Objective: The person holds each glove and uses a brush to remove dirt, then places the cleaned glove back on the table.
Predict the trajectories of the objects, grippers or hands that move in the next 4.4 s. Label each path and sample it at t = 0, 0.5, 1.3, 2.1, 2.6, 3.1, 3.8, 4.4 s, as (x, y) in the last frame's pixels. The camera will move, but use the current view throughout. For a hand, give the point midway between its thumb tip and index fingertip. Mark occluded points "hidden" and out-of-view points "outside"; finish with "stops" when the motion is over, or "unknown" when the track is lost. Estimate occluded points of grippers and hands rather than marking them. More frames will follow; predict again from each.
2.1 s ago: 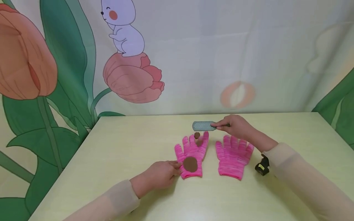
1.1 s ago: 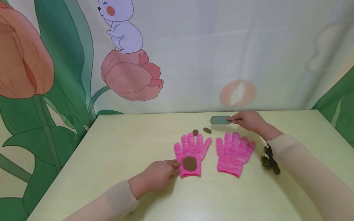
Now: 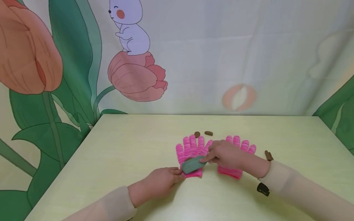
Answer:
gray-green brush: (195, 164) (201, 145) (205, 143) (197, 155) (210, 144) (215, 126) (222, 130) (233, 121)
pink knit glove: (234, 157) (234, 157) (234, 157) (234, 157) (234, 157) (236, 155) (233, 147) (244, 150)
large brown dirt piece: (191, 163) (191, 163) (195, 155) (202, 152) (206, 150) (214, 140) (219, 135) (220, 130)
right hand: (198, 156) (202, 144) (207, 140) (199, 150) (211, 140) (216, 130) (221, 129) (231, 125)

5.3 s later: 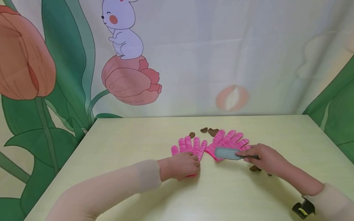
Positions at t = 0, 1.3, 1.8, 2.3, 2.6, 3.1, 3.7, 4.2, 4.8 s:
gray-green brush: (231, 154) (250, 171) (239, 165) (231, 172) (225, 169) (191, 147) (183, 152) (190, 148) (190, 150)
pink knit glove: (189, 153) (180, 164) (182, 164) (186, 159) (187, 159) (188, 160) stops
pink knit glove: (226, 145) (226, 145) (231, 155) (223, 163) stops
tiny brown dirt piece: hidden (170, 162) (173, 161) (177, 155) (177, 155) (177, 155) (179, 155) (181, 156) hidden
round brown dirt piece: hidden (183, 161) (184, 161) (188, 155) stops
medium brown dirt piece: hidden (182, 172) (185, 173) (188, 166) stops
left hand: (187, 165) (172, 167) (172, 179) (174, 173) (174, 171) (173, 169) (172, 167) stops
right hand: (229, 153) (247, 165) (236, 161) (230, 166) (224, 163) (194, 145) (186, 148) (192, 144) (191, 145)

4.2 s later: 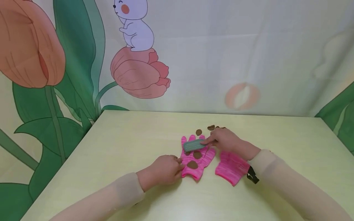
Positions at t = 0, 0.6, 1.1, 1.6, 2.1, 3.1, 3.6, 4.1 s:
gray-green brush: (196, 145) (196, 147) (190, 150) (195, 139) (198, 143) (193, 133) (198, 142) (190, 150)
right hand: (198, 141) (197, 142) (194, 142) (197, 137) (200, 139) (195, 133) (200, 137) (193, 142)

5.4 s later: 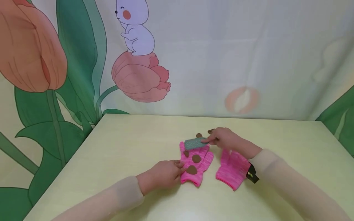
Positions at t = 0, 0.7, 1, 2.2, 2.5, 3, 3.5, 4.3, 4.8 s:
gray-green brush: (198, 143) (200, 134) (197, 128) (198, 156) (211, 155) (199, 156) (214, 160) (199, 137) (198, 156)
pink knit glove: (234, 169) (234, 169) (234, 169) (234, 169) (234, 169) (234, 169) (241, 169) (244, 169) (245, 169)
tiny brown dirt piece: (186, 153) (187, 147) (199, 130) stops
round brown dirt piece: (196, 158) (196, 158) (196, 158) (196, 158) (196, 158) (196, 158) (196, 158) (196, 158) (204, 156)
right hand: (199, 136) (202, 132) (200, 130) (202, 151) (213, 151) (204, 152) (217, 157) (203, 139) (202, 151)

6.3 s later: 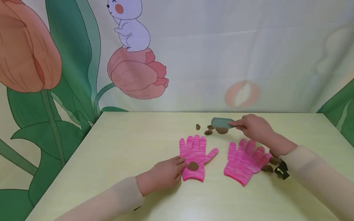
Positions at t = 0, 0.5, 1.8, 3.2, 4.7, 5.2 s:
gray-green brush: (225, 123) (192, 161) (211, 168) (213, 158) (213, 162) (198, 150)
medium brown dirt piece: (192, 166) (193, 168) hidden (194, 167) (200, 164) (195, 165)
left hand: (180, 162) (179, 170) (179, 170) (178, 171) stops
right hand: (223, 126) (196, 158) (213, 166) (213, 159) (215, 160) (202, 151)

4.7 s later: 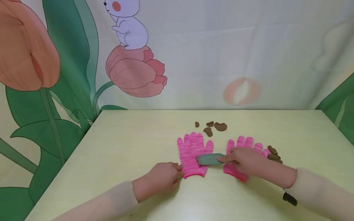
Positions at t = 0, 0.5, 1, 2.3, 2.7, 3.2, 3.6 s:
gray-green brush: (212, 160) (196, 147) (217, 160) (223, 142) (232, 131) (243, 133) (240, 134)
medium brown dirt piece: (199, 161) (194, 162) (202, 160) (211, 147) (219, 132) stops
left hand: (177, 169) (176, 170) (176, 170) (177, 169) (177, 169) (178, 168) (192, 164)
right hand: (214, 157) (201, 148) (218, 158) (223, 140) (230, 132) (240, 136) (238, 136)

